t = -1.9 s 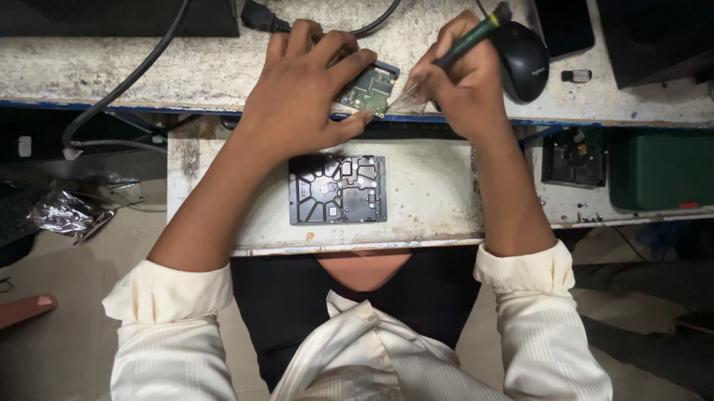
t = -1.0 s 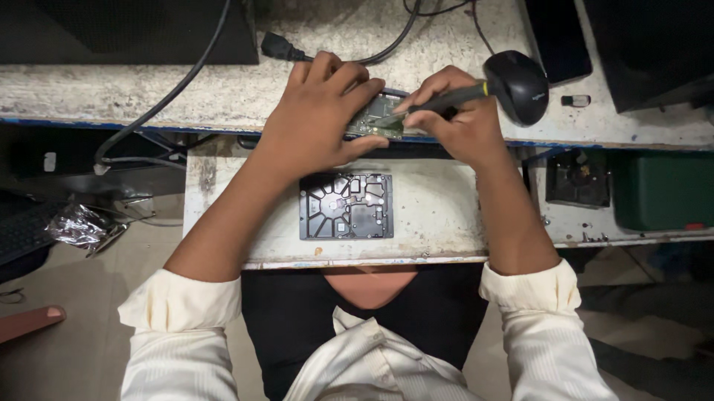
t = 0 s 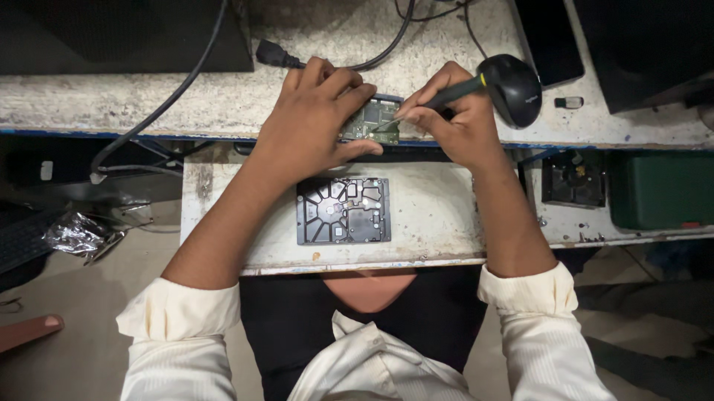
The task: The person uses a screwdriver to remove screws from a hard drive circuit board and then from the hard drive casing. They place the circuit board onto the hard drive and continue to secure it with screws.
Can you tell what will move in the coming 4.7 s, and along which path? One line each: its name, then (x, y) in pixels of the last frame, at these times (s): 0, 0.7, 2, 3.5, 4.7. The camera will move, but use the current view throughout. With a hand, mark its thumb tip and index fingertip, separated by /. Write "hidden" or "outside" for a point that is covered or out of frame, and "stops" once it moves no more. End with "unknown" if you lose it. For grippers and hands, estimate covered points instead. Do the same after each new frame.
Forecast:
green and black screwdriver: (433, 102) (435, 107) (435, 113) (435, 114) (520, 71)
left hand: (379, 157)/(372, 91) (380, 158)/(373, 93) (379, 161)/(372, 95) (378, 161)/(371, 95) (388, 158)/(387, 90)
right hand: (409, 107)/(426, 100) (408, 113)/(428, 107) (408, 121)/(426, 112) (408, 122)/(423, 116) (518, 72)/(492, 101)

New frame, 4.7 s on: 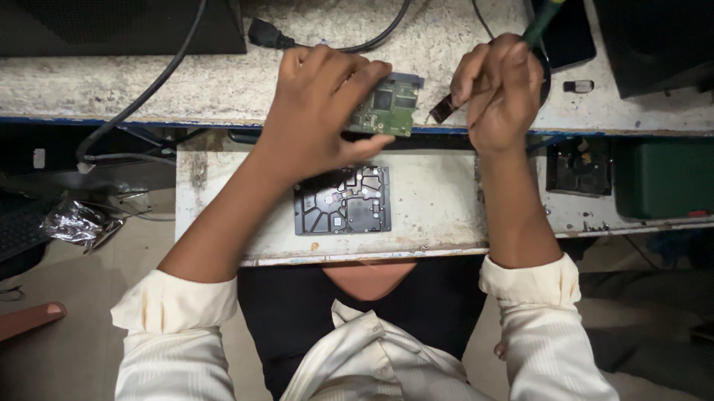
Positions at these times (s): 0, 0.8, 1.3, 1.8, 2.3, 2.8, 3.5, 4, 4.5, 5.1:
green circuit board: (382, 105) (400, 163) (395, 164) (392, 161) (390, 160) (383, 142) hidden hidden (370, 213) (369, 206)
green and black screwdriver: (524, 47) (488, 152) (479, 166) (475, 164) (473, 162) (454, 141) (450, 87) (439, 105) (434, 116) (409, 159)
left hand: (386, 142)/(384, 69) (395, 201)/(409, 120) (391, 200)/(407, 120) (390, 198)/(403, 118) (386, 193)/(402, 117) (374, 170)/(393, 104) (351, 215)/(377, 189) (369, 234)/(396, 210) (375, 254)/(363, 186) (365, 240)/(358, 173)
right hand: (523, 48)/(494, 80) (435, 146)/(465, 159) (432, 149)/(458, 161) (429, 147)/(457, 156) (425, 143)/(453, 156) (427, 126)/(442, 133) (433, 75)/(447, 78) (421, 92)/(437, 98) (416, 96)/(438, 112) (388, 201)/(422, 162)

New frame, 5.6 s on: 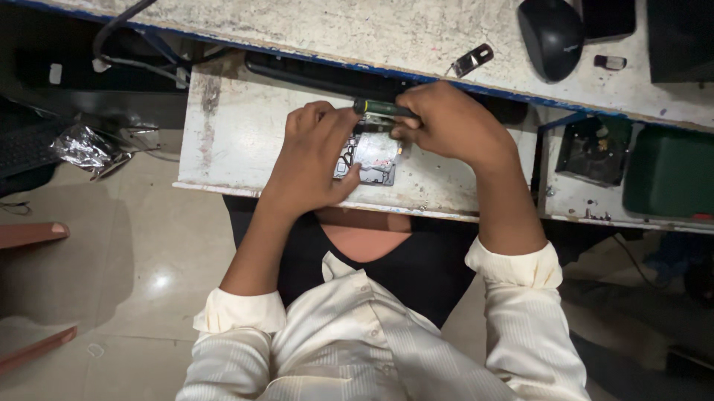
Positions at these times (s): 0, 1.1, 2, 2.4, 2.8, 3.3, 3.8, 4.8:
left hand: (358, 171)/(356, 115) (359, 181)/(358, 120) (357, 155)/(348, 136) (346, 152)/(347, 132) (354, 155)/(349, 130) (350, 149)/(352, 123) (351, 152)/(351, 125) (338, 149)/(357, 125)
right hand: (393, 139)/(421, 126) (392, 139)/(409, 122) (394, 127)/(408, 125) (399, 124)/(406, 122) (394, 120)/(405, 120) (388, 127)/(407, 127) (383, 141)/(404, 136) (393, 140)/(407, 136)

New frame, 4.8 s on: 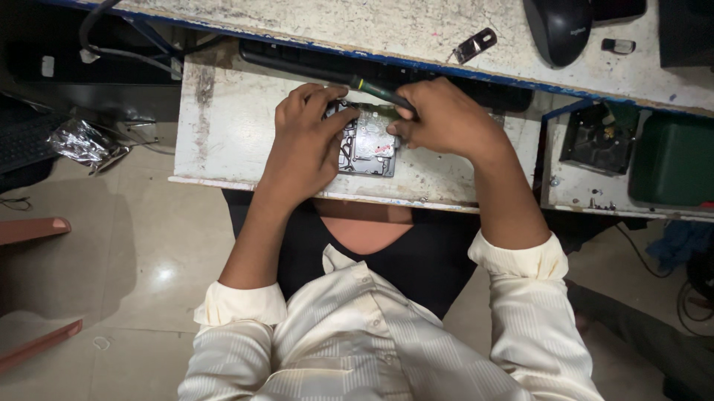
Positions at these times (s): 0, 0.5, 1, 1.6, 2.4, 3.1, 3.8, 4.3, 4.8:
green and black screwdriver: (399, 102) (400, 104) (399, 103) (398, 109) (398, 104) (435, 46) (420, 88) (406, 100) (422, 91)
left hand: (336, 139)/(356, 114) (353, 149)/(354, 109) (354, 150)/(356, 111) (357, 153)/(363, 114) (357, 153)/(364, 119) (356, 145)/(359, 112) stops
right hand: (393, 130)/(407, 125) (393, 133)/(409, 128) (391, 136)/(415, 125) (389, 138)/(410, 127) (392, 133)/(412, 122) (419, 80)/(408, 81) (411, 99)/(406, 39) (401, 114)/(384, 69) (418, 103)/(395, 59)

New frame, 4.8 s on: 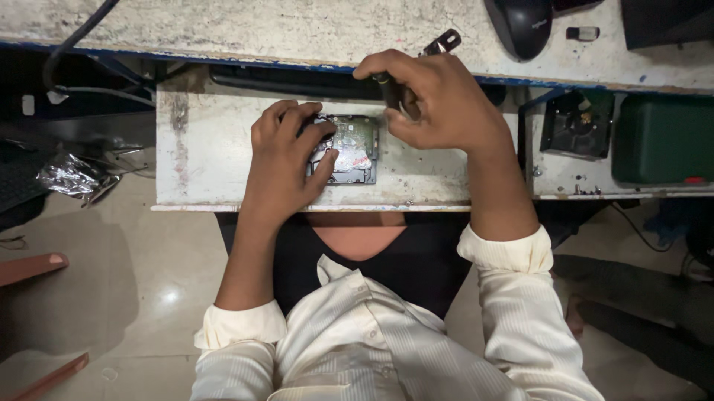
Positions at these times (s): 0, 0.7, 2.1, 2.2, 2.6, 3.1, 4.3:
green and black screwdriver: (393, 100) (405, 83) (404, 79) (403, 79) (404, 79) (386, 106) (348, 129)
left hand: (334, 157)/(331, 131) (384, 161)/(380, 155) (350, 167)/(344, 161) (351, 167)/(345, 159) (340, 169)/(346, 157) (341, 171)/(349, 139) (344, 174)/(347, 143)
right hand: (391, 111)/(362, 72) (401, 90)/(377, 51) (400, 81)/(376, 48) (401, 82)/(379, 48) (402, 82)/(377, 46) (371, 98)/(372, 48) (352, 150)/(339, 121)

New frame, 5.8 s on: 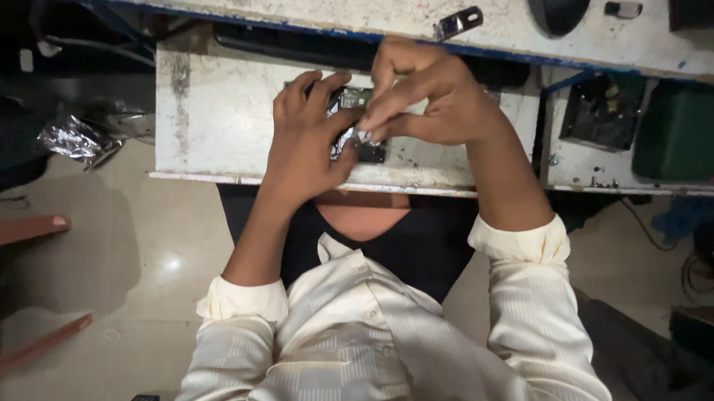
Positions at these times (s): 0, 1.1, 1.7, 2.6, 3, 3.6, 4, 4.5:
green and black screwdriver: (369, 120) (360, 109) (390, 103) (418, 53) (411, 60) (406, 60) (404, 62) (398, 67)
left hand: (350, 146)/(358, 115) (350, 153)/(352, 114) (352, 146)/(360, 115) (376, 149)/(374, 135) (400, 158)/(399, 149) (394, 148)/(392, 143) (349, 126)/(352, 120) (347, 122)/(348, 114)
right hand: (373, 137)/(365, 121) (367, 118)/(340, 97) (393, 112)/(373, 99) (426, 45)/(404, 38) (428, 45)/(400, 44) (421, 49)/(398, 49) (416, 53)/(395, 50) (410, 63)/(390, 59)

